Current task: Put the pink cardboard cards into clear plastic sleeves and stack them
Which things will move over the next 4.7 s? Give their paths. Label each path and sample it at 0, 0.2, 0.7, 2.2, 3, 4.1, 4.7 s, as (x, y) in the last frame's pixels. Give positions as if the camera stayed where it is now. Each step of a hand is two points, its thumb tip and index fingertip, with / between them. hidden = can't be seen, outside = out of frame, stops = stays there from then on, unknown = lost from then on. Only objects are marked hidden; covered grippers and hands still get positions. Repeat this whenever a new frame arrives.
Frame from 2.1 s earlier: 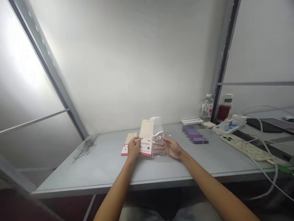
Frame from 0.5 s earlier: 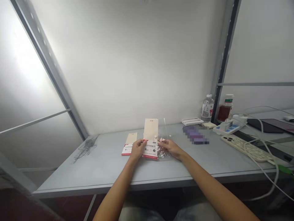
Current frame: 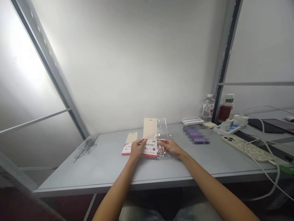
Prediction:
pink cardboard card: (150, 138) (150, 138) (153, 141) (154, 141) (153, 142) (152, 145) (149, 155)
clear plastic sleeve: (161, 138) (161, 138) (158, 143) (152, 141) (153, 142) (152, 145) (149, 155)
left hand: (146, 140)/(148, 143) (147, 140)/(149, 144) (148, 140)/(152, 140) (148, 141)/(149, 146) (148, 142)/(151, 145) (149, 142)/(149, 147) (140, 139)/(140, 140)
right hand: (159, 142)/(155, 140) (158, 142)/(154, 142) (159, 144)/(155, 146) (156, 150)/(152, 151) (155, 153)/(151, 154) (154, 155)/(153, 157) (158, 143)/(160, 149)

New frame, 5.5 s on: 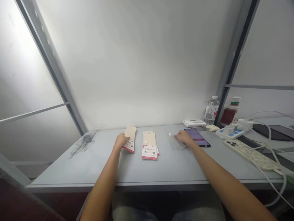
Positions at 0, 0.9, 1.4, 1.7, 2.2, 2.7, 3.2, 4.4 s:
pink cardboard card: (130, 139) (150, 133) (148, 139) (150, 140) (150, 138) (152, 138) (149, 134) (148, 133)
clear plastic sleeve: (177, 142) (164, 136) (164, 142) (164, 140) (164, 142) (161, 140) (160, 137) (159, 133)
left hand: (131, 139)/(128, 138) (147, 134)/(148, 130) (148, 138)/(149, 136) (149, 139)/(151, 136) (149, 138)/(150, 133) (150, 136)/(149, 133) (148, 134)/(147, 130) (147, 133)/(146, 129)
right hand: (172, 136)/(176, 136) (162, 129)/(158, 129) (166, 133)/(165, 132) (164, 133)/(164, 131) (164, 133)/(161, 132) (162, 135)/(159, 135) (160, 135)/(157, 138) (157, 139)/(156, 138)

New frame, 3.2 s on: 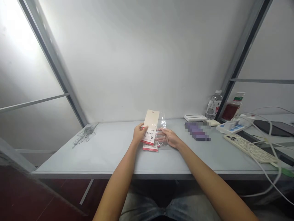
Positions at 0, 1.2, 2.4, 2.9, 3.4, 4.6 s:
pink cardboard card: (151, 126) (149, 125) (148, 124) (152, 125) (155, 124) (157, 129)
left hand: (149, 127)/(148, 123) (147, 126)/(146, 122) (146, 125)/(145, 122) (149, 126)/(148, 121) (151, 126)/(152, 125) (153, 128)/(152, 131)
right hand: (161, 128)/(158, 131) (158, 132)/(156, 131) (158, 131)/(157, 130) (157, 133)/(155, 131) stops

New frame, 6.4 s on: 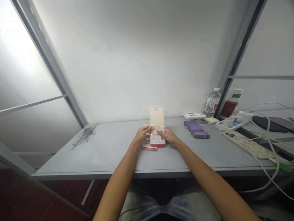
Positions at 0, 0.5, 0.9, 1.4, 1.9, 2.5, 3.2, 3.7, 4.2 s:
pink cardboard card: (157, 127) (155, 128) (152, 131) (150, 135) (150, 135) (151, 135) (150, 135) (150, 135) (157, 130)
clear plastic sleeve: (157, 127) (155, 127) (152, 131) (150, 135) (150, 135) (151, 135) (150, 135) (150, 135) (157, 130)
left hand: (152, 127)/(154, 129) (153, 128)/(151, 133) (151, 126)/(148, 132) (144, 127)/(142, 127) (145, 130)/(143, 132) (150, 134)/(144, 130) (144, 131)/(143, 131) (146, 133)/(143, 136) (153, 129)/(151, 130)
right hand: (157, 131)/(154, 133) (155, 135)/(152, 136) (155, 135)/(154, 140) (156, 135)/(160, 139) (157, 133)/(156, 135) (159, 131)/(158, 133) (159, 132)/(159, 137) (158, 133)/(158, 137) (158, 129)/(158, 133)

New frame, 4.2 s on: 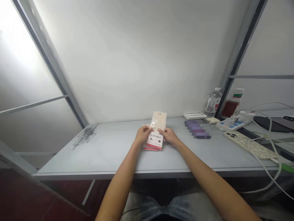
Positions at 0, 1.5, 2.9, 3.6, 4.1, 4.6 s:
left hand: (153, 129)/(152, 130) (153, 134)/(154, 139) (154, 135)/(154, 138) (151, 128)/(149, 126) (151, 128)/(152, 128) (153, 128)/(153, 129)
right hand: (158, 129)/(159, 133) (159, 133)/(160, 136) (160, 134)/(163, 138) (161, 131)/(161, 132) stops

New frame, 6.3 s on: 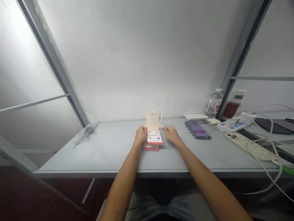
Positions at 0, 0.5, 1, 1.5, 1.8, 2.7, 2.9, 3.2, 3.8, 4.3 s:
pink cardboard card: (151, 147) (151, 147) (151, 137) (152, 134) (156, 132) (157, 134) stops
clear plastic sleeve: (151, 147) (151, 147) (151, 137) (152, 133) (156, 131) (157, 134) stops
pink cardboard card: (153, 128) (130, 133) (127, 136) stops
clear plastic sleeve: (162, 130) (174, 135) (173, 135) hidden hidden hidden hidden hidden hidden hidden
left hand: (147, 128)/(146, 132) (124, 133)/(125, 135) (150, 136)/(144, 130) (145, 134)/(147, 138) (149, 132)/(151, 133) (155, 136)/(155, 138) (155, 137)/(154, 139) (154, 137)/(154, 140) (154, 137)/(154, 139) (151, 133)/(151, 133)
right hand: (163, 127)/(163, 133) (177, 130)/(179, 128) (176, 128)/(177, 126) (164, 128)/(164, 133) (159, 129)/(160, 134) (159, 133)/(163, 138) (158, 133)/(162, 139) (159, 133)/(162, 139) (158, 133)/(160, 139) (157, 131)/(158, 136)

